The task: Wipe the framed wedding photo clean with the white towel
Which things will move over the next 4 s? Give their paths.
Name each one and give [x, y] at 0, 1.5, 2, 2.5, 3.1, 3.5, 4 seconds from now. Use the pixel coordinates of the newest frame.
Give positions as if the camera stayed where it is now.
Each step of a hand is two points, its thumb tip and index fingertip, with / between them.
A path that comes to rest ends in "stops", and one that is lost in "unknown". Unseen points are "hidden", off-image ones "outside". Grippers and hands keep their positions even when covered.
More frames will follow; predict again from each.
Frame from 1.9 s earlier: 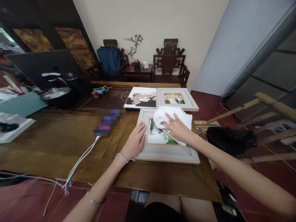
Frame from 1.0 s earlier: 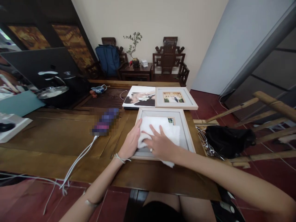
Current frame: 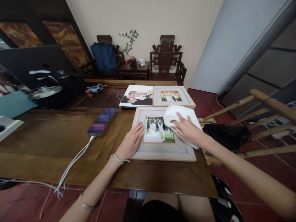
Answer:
white towel: [182, 122] [193, 148] [199, 153] stops
framed green garden wedding photo: [160, 130] hidden [183, 92] [199, 88] [219, 82] [222, 68] [181, 92]
framed golden-toned wedding photo: [171, 96] [171, 96] [169, 96] [167, 95] [170, 95] [164, 103] [148, 141]
right hand: [175, 127]/[170, 126] [194, 166]/[188, 164] [208, 108]/[206, 103] unknown

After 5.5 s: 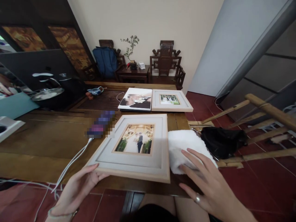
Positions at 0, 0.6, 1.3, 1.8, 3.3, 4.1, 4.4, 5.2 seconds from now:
white towel: [189, 150] [230, 145] [201, 124] [182, 137] [192, 150] [194, 161] [157, 155] [177, 139]
framed golden-toned wedding photo: [136, 139] [140, 139] [152, 138] stops
left hand: [101, 164]/[105, 151] [108, 160]/[108, 158] [126, 159]/[125, 157] [128, 143]/[126, 131] [133, 139]/[141, 130] [137, 138]/[141, 128] stops
right hand: [185, 183]/[179, 174] [240, 125]/[237, 134] [202, 137]/[190, 136] [190, 154]/[170, 148] [189, 168]/[172, 161] [191, 183]/[171, 172] [148, 177]/[140, 169] [172, 154]/[160, 147]

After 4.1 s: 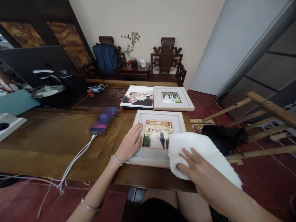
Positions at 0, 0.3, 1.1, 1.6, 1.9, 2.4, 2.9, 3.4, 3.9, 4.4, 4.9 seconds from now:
white towel: [200, 157] [162, 151] [182, 135] [178, 122] [179, 128] [176, 136] [177, 130] [173, 126] [179, 144] [176, 114] [180, 157]
right hand: [196, 178]/[177, 168] [153, 173]/[145, 165] [176, 151]/[165, 144] [177, 133]/[164, 124] [176, 140]/[163, 135] [173, 152]/[159, 144] [176, 144]/[161, 139] [174, 138]/[159, 130] [177, 165]/[160, 156] [178, 125]/[164, 118] [175, 179]/[159, 170]

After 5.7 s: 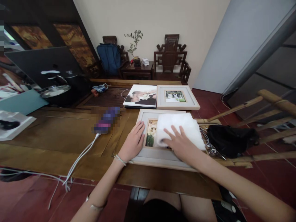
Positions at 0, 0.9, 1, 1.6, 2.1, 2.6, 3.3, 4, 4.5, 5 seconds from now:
white towel: [179, 130] [171, 129] [171, 146] [160, 112] [189, 111] [202, 132] [207, 160] [178, 124] [178, 127] [182, 142]
right hand: [175, 143]/[163, 140] [168, 142]/[156, 138] [166, 167]/[151, 160] [149, 122]/[148, 121] [184, 118]/[176, 120] [200, 145]/[187, 143] [200, 181]/[187, 179] [175, 137]/[168, 135] [176, 139]/[163, 136] [176, 161]/[165, 154]

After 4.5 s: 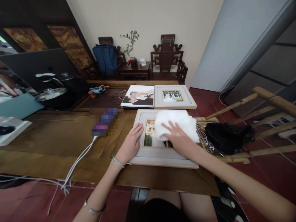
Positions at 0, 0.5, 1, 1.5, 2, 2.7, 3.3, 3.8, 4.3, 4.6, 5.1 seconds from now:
white towel: [176, 126] [180, 141] [175, 112] [180, 159] [176, 115] [177, 118] [181, 157] [178, 116] [178, 149] [178, 110] [185, 161]
right hand: [174, 138]/[162, 136] [175, 159]/[163, 153] [173, 124]/[162, 121] [173, 184]/[160, 175] [172, 128]/[164, 124] [173, 129]/[164, 124] [177, 178]/[162, 172] [175, 127]/[165, 123] [178, 168]/[162, 163] [176, 120]/[165, 115] [178, 185]/[162, 175]

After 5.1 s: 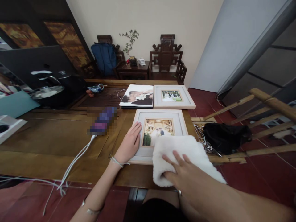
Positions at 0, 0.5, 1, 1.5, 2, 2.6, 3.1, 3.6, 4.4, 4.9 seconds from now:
white towel: [183, 160] [174, 113] [177, 154] [174, 116] [173, 143] [176, 143] [173, 117] [178, 147] [174, 134] [160, 128]
right hand: [177, 184]/[161, 174] [173, 122]/[161, 119] [177, 173]/[160, 168] [172, 127]/[161, 122] [176, 160]/[158, 155] [176, 161]/[159, 154] [172, 127]/[160, 122] [178, 165]/[159, 159] [174, 150]/[159, 147] [153, 142]/[147, 141]

